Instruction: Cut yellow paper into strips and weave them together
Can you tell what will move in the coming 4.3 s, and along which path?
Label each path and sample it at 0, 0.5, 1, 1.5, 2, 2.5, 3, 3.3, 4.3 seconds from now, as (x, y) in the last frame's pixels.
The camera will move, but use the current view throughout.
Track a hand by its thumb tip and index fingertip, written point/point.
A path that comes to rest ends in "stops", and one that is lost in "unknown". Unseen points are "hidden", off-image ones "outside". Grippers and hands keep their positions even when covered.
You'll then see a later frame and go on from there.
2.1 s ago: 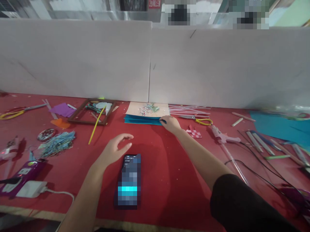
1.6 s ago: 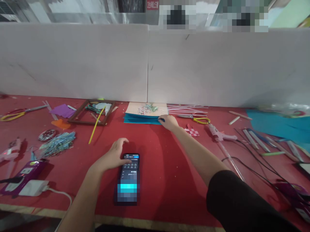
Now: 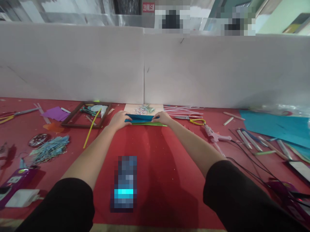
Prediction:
orange paper sheet: hidden (142, 123) (142, 123) (141, 121) (142, 120) (142, 121) (148, 128) (164, 167) (170, 171)
left hand: (132, 123)/(132, 121) (132, 119)/(132, 120) (131, 115)/(132, 116) (129, 118)/(133, 119) (131, 119)/(137, 119) (130, 115)/(138, 114) (130, 117)/(139, 117) (131, 116)/(136, 117) (134, 119)/(135, 119)
right hand: (151, 121)/(152, 120) (153, 119)/(152, 119) (150, 126)/(149, 125) (151, 125)/(148, 121) (151, 120)/(147, 117) (149, 118)/(149, 118) (172, 134)/(164, 135) (186, 158)/(185, 163) (153, 137)/(151, 135)

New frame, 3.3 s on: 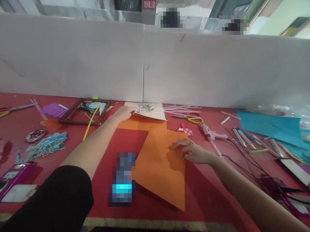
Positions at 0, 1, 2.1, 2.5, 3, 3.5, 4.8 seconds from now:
orange paper sheet: (161, 164) (168, 168) stops
left hand: (130, 114)/(135, 115) (132, 117)/(134, 117) (131, 116)/(132, 115) (133, 121)/(137, 121) (138, 120)/(138, 117) (141, 115)/(136, 116) (140, 119)/(143, 118)
right hand: (183, 155)/(183, 161) (151, 134)/(150, 133) (153, 122)/(149, 122) (150, 124)/(147, 122) (151, 116)/(147, 116) (151, 118)/(147, 116) (152, 120)/(151, 121)

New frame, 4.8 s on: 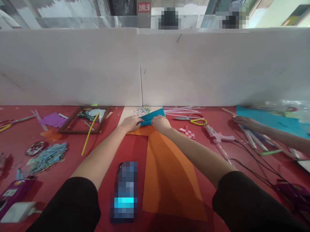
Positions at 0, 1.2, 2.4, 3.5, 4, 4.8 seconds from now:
yellow paper sheet: hidden hidden (146, 123) (146, 125) (161, 136) (177, 186)
left hand: (140, 124)/(144, 122) (139, 127)/(141, 124) (139, 121)/(142, 122) (139, 116)/(145, 115) unknown
right hand: (153, 124)/(153, 125) (155, 123)/(152, 122) (154, 128)/(153, 124) (156, 118)/(152, 118) (180, 112)/(172, 110) (171, 151)/(174, 146)

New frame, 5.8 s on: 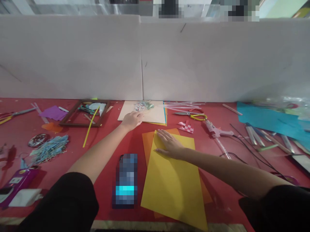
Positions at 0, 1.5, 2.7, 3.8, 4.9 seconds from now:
black smartphone: (126, 180) (119, 175) (114, 166) (114, 166) (104, 173)
orange paper sheet: (147, 143) (147, 143) (147, 143) (156, 206) (154, 135)
yellow paper sheet: (173, 177) (168, 174) (161, 178) (178, 176) (155, 188)
left hand: (140, 121)/(144, 117) (128, 162)/(127, 152) (144, 172)/(138, 159) (147, 157)/(136, 146) (112, 156)/(102, 147)
right hand: (155, 150)/(156, 133) (162, 165)/(165, 149) (178, 157)/(179, 154) unknown

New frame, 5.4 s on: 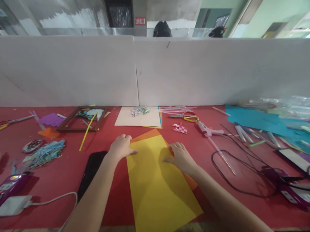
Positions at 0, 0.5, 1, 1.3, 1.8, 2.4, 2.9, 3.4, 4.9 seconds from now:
orange paper sheet: (149, 134) (155, 126) (155, 197) (135, 172) stops
yellow paper sheet: (158, 182) (161, 172) (157, 161) (159, 159) (156, 153) (156, 136) (160, 147) (161, 160) (159, 169)
left hand: (137, 150)/(132, 140) (136, 139)/(132, 136) (125, 140)/(125, 136) (126, 144)/(122, 137) (127, 136)/(111, 130) (126, 134)/(122, 135) (131, 137)/(131, 137) (142, 149)/(141, 142) unknown
right hand: (164, 158)/(168, 151) (173, 155)/(175, 145) (179, 150)/(179, 150) (183, 146)/(182, 147) (179, 146)/(179, 148) (190, 137)/(187, 136) (183, 144)/(182, 144) (179, 153)/(172, 149) (164, 172)/(157, 159)

